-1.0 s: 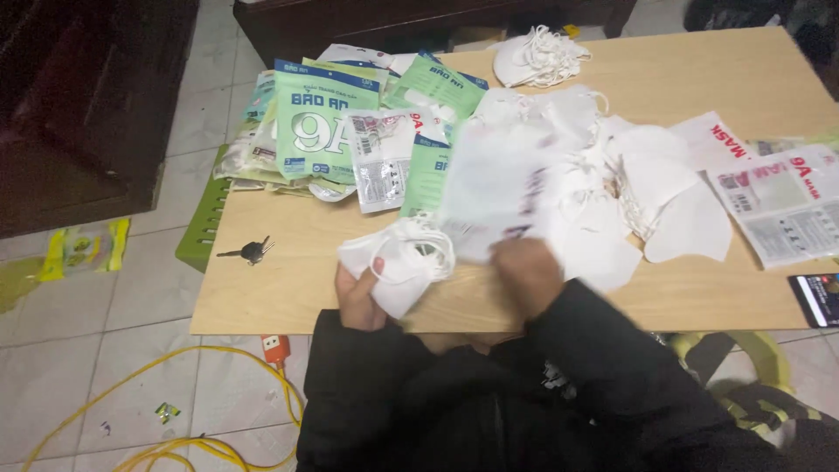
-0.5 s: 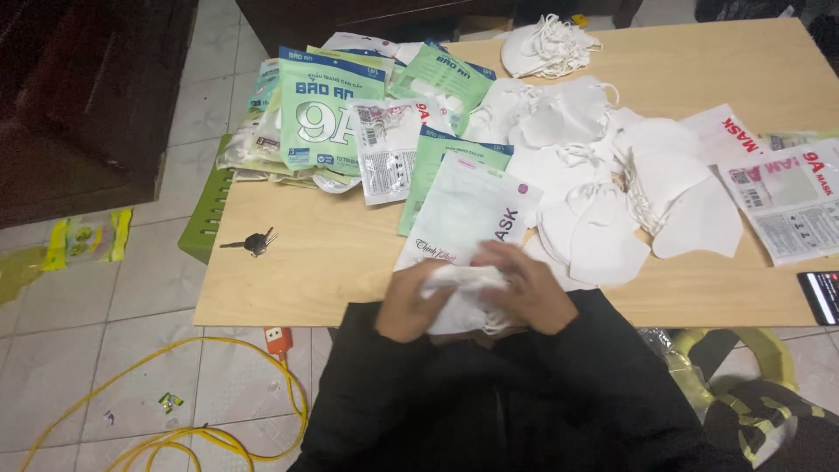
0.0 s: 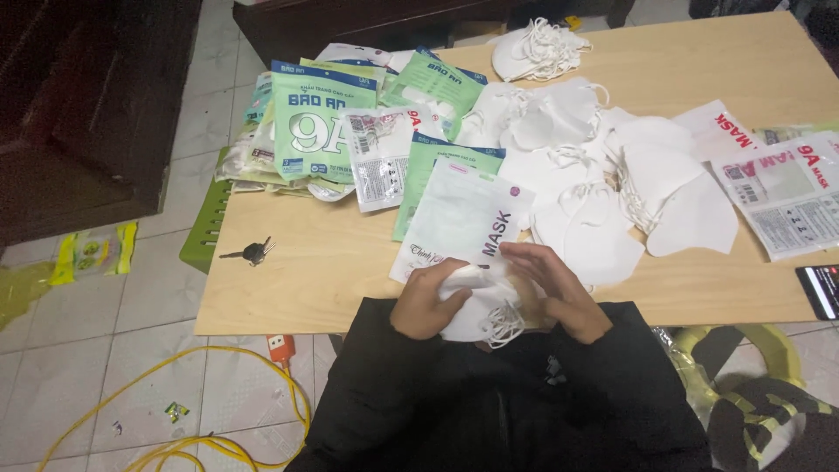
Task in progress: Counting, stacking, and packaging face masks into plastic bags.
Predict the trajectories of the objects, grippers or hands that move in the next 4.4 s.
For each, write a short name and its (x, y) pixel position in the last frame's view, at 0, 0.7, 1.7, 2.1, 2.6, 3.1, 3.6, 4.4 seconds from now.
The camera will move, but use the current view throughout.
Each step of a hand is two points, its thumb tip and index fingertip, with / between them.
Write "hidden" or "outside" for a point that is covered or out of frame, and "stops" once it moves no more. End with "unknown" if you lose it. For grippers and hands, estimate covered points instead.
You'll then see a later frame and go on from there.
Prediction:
stack of white face masks: (478, 304) (473, 293) (562, 256) (555, 252) (555, 248) (497, 297) (502, 274) (483, 257)
translucent 9A MASK bag with purple lettering: (464, 226) (464, 226) (487, 260) (455, 289) (458, 287) (424, 234) (444, 241) (440, 227)
left hand: (469, 290)/(476, 270) (464, 282)/(457, 256) (376, 246)/(383, 263) (383, 277)/(397, 271) (466, 343)/(479, 317) (438, 267)/(442, 267) (474, 280)/(479, 269) (483, 283)/(492, 267)
right hand: (532, 309)/(510, 247) (457, 300)/(463, 269) (553, 248)/(565, 237) (559, 246)/(566, 241) (562, 247)/(566, 236) (496, 298)/(506, 294) (490, 270)/(509, 268) (495, 277)/(497, 278)

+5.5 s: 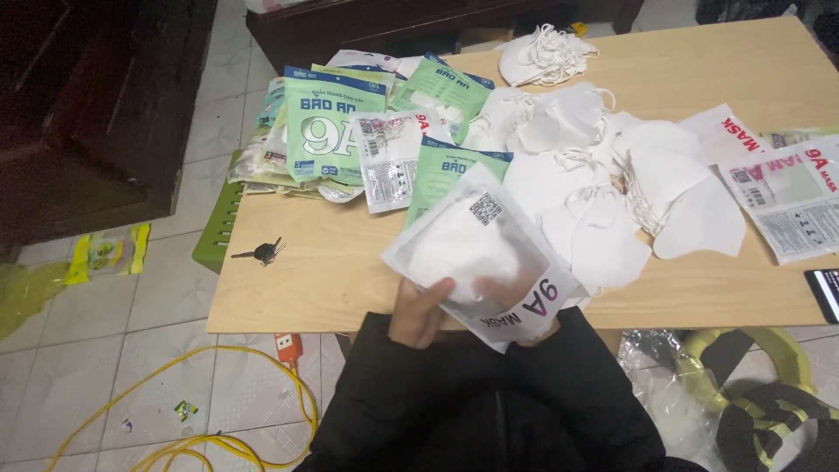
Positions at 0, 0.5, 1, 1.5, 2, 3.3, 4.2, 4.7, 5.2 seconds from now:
stack of white face masks: (459, 254) (393, 240) (441, 255) (476, 324) (472, 328) (467, 329) (429, 313) (348, 308) (333, 275)
translucent 9A MASK bag with purple lettering: (477, 257) (418, 235) (459, 233) (474, 303) (474, 306) (465, 311) (418, 293) (336, 295) (322, 262)
left hand: (460, 278)/(437, 236) (385, 250)/(374, 234) (359, 287)/(371, 264) (438, 295)/(436, 288) (439, 283)/(434, 294) (439, 292)/(434, 297) (375, 272)/(368, 260) (329, 306)/(270, 281) (322, 248)/(298, 230)
right hand: (507, 266)/(508, 252) (525, 259)/(528, 237) (536, 252)/(540, 254) (515, 279)/(521, 283) (505, 278)/(507, 282) (511, 287)/(501, 286) (468, 314)/(474, 309) (483, 289)/(485, 273) (486, 284)/(489, 273)

